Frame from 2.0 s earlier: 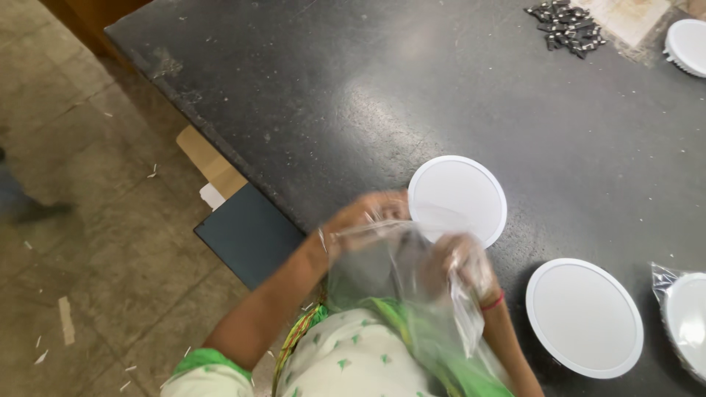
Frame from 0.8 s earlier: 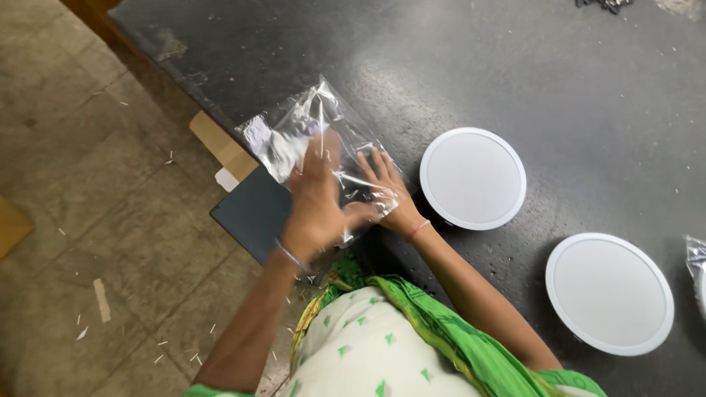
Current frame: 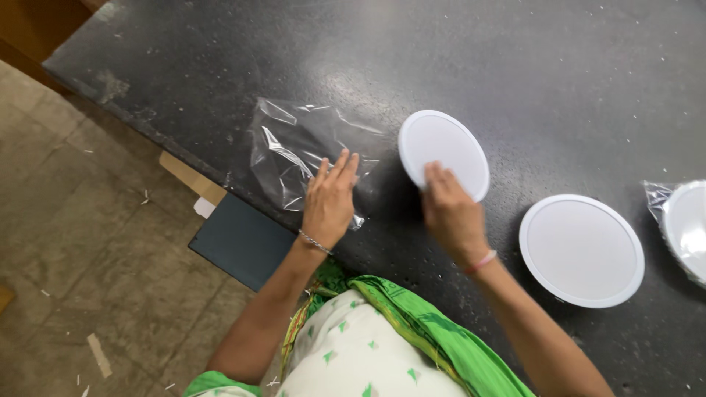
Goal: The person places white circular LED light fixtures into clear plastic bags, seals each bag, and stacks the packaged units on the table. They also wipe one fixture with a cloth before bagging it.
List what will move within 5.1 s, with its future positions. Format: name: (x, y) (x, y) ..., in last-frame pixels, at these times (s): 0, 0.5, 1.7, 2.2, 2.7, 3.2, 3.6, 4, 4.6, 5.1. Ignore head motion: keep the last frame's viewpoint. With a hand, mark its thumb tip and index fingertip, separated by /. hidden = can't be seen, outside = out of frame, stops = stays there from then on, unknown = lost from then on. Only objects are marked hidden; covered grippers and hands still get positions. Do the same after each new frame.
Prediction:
white round LED light fixture: (443, 157) (445, 205) (435, 219) (422, 200) (414, 193) (406, 188) (401, 234) (400, 251) (405, 262) (396, 258)
clear plastic bag: (312, 158) (319, 155) (356, 157) (387, 151) (415, 196) (414, 201) (413, 219) (411, 239) (413, 260) (401, 254)
left hand: (355, 177)/(355, 154) (371, 180)/(373, 155) (396, 191)/(392, 172) (431, 209)/(426, 176) (461, 287)/(473, 238) (396, 218)/(421, 202) (391, 215)/(393, 185) (398, 238)/(403, 213) (414, 214)/(414, 205) (445, 265)/(428, 234)
right hand: (431, 186)/(434, 164) (515, 200)/(501, 190) (493, 228)/(479, 219) (473, 225)/(460, 211) (459, 220)/(448, 207) (451, 217)/(441, 206) (574, 205)/(552, 194) (445, 232)/(429, 212) (422, 241)/(413, 228) (417, 230)/(419, 216)

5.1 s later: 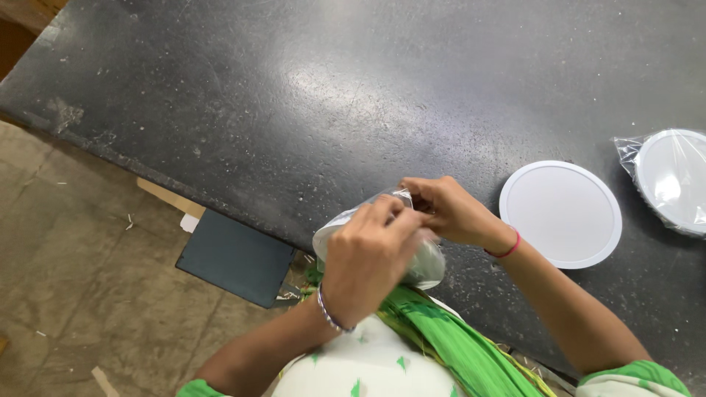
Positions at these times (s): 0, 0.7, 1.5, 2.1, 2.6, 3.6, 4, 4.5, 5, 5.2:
white round LED light fixture: (379, 247) (395, 248) (519, 196) (695, 176) stops
clear plastic bag: (384, 243) (397, 244) (520, 195) (687, 172) stops
clear plastic bag: hidden hidden hidden hidden hidden hidden outside outside (637, 371) (594, 373)
left hand: (431, 247)/(410, 219) (374, 237)/(388, 225) (331, 192)/(298, 150) (411, 247)/(395, 204) (424, 221)/(412, 189) outside outside outside/(690, 361) (581, 328)/(572, 321) (529, 328)/(523, 318)
right hand: (402, 216)/(402, 202) (398, 220)/(394, 211) (538, 206)/(552, 190) (637, 204)/(646, 197) (587, 245)/(597, 235) outside outside outside outside (625, 360)/(621, 321)

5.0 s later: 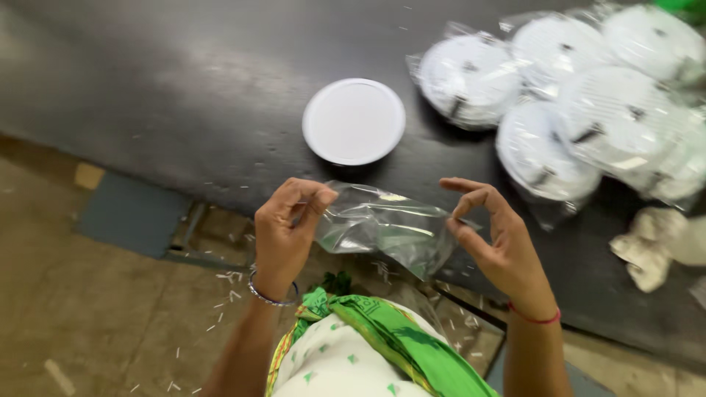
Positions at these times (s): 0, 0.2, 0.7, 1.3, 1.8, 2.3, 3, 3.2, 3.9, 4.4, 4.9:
white round LED light fixture: (354, 121) (354, 121) (354, 121) (354, 121) (354, 121) (354, 121) (354, 121) (354, 121) (371, 103) (302, 148) (281, 153)
clear plastic bag: (386, 226) (337, 225) (278, 200) (275, 153) (277, 141) (274, 129) (241, 131) (237, 127) (216, 114) (195, 127) (192, 139)
left hand: (332, 193)/(333, 192) (279, 194)/(279, 189) (216, 162)/(229, 168) (209, 94)/(215, 114) (280, 157)/(285, 167) (249, 165)/(250, 161) (256, 137)/(221, 96) (286, 183)/(279, 131) (273, 141)/(274, 125) (247, 146)/(250, 118) (241, 160)/(250, 128)
right hand: (450, 223)/(454, 211) (368, 214)/(363, 183) (312, 150)/(310, 152) (328, 87)/(319, 113) (291, 129)/(297, 98) (255, 134)/(285, 62) (277, 166)/(286, 122) (284, 151)/(280, 119) (394, 144)/(393, 127) (378, 153)/(369, 145) (346, 158)/(337, 155)

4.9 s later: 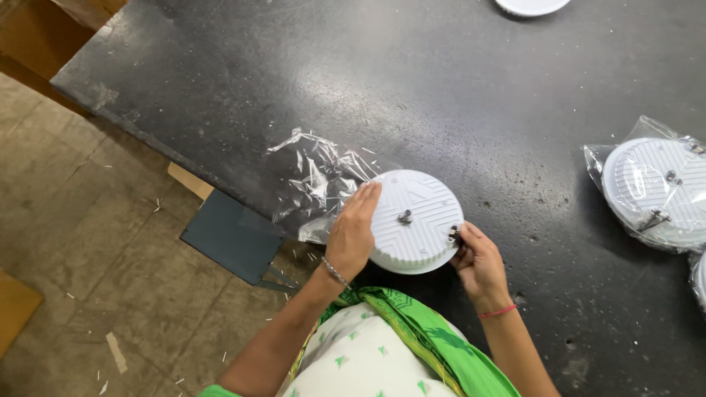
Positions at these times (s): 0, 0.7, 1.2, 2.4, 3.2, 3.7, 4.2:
white round LED light fixture: (410, 221) (410, 246) (417, 219) (386, 213) (411, 168) (409, 157) (376, 242)
clear plastic bag: (320, 185) (333, 191) (365, 133) (338, 170) (419, 175) (415, 164) (384, 227)
left hand: (363, 215)/(378, 184) (414, 226)/(439, 198) (359, 207)/(365, 193) (431, 168)/(429, 167) (364, 217)/(389, 182) (408, 192)/(419, 186) (360, 196)/(359, 203)
right hand: (463, 228)/(450, 220) (468, 257)/(457, 246) (468, 242)/(457, 231) (434, 221)/(428, 211) (446, 204)/(444, 191) (459, 197)/(456, 194) (442, 216)/(425, 219)

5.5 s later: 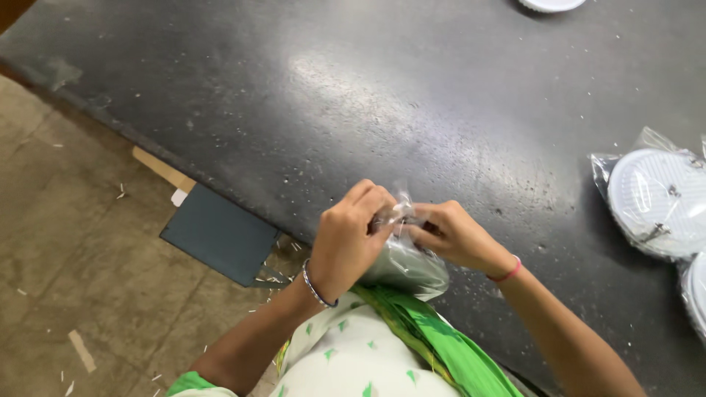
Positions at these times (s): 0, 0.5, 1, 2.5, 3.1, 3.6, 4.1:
white round LED light fixture: (392, 262) (392, 261) (395, 264) (592, 307) (635, 312) stops
clear plastic bag: (397, 251) (394, 252) (397, 260) (581, 302) (628, 309) stops
white round LED light fixture: (552, 4) (552, 4) (552, 4) (552, 4) (552, 4) outside (519, 24)
left hand: (398, 218)/(389, 212) (420, 244)/(410, 229) (399, 240)/(407, 231) (458, 228)/(459, 186) (490, 99)/(481, 74) (522, 0)/(497, 2) (491, 48)/(481, 18)
right hand: (406, 234)/(396, 220) (403, 236)/(395, 219) (410, 233)/(405, 225) (637, 345)/(634, 341) (487, 307)/(500, 295) unknown

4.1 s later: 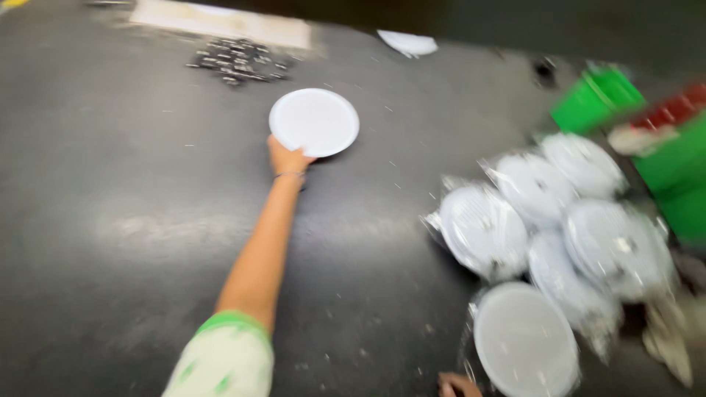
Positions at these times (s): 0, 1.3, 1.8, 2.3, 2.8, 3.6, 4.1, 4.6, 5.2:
white round LED light fixture: (314, 122) (335, 305) (361, 293) (372, 306) (372, 316) (374, 313) (378, 311) stops
crumpled beige cloth: (669, 340) (644, 300) (440, 285) (379, 326) (412, 284) (357, 381) (405, 307) (370, 262) (341, 365)
left hand: (306, 141)/(283, 120) outside/(244, 389) (318, 321)/(305, 303) (335, 328)/(323, 297) (343, 341)/(328, 302) (304, 322)/(331, 304) (338, 333)/(330, 304) (332, 331)/(326, 303) (301, 314)/(327, 301)
right hand: (448, 370)/(447, 364) (661, 305)/(655, 290) (437, 271)/(428, 265) (394, 321)/(376, 295) (417, 309)/(406, 274) (391, 383)/(358, 379) (419, 322)/(398, 295) (386, 277)/(363, 257) (380, 363)/(347, 361)

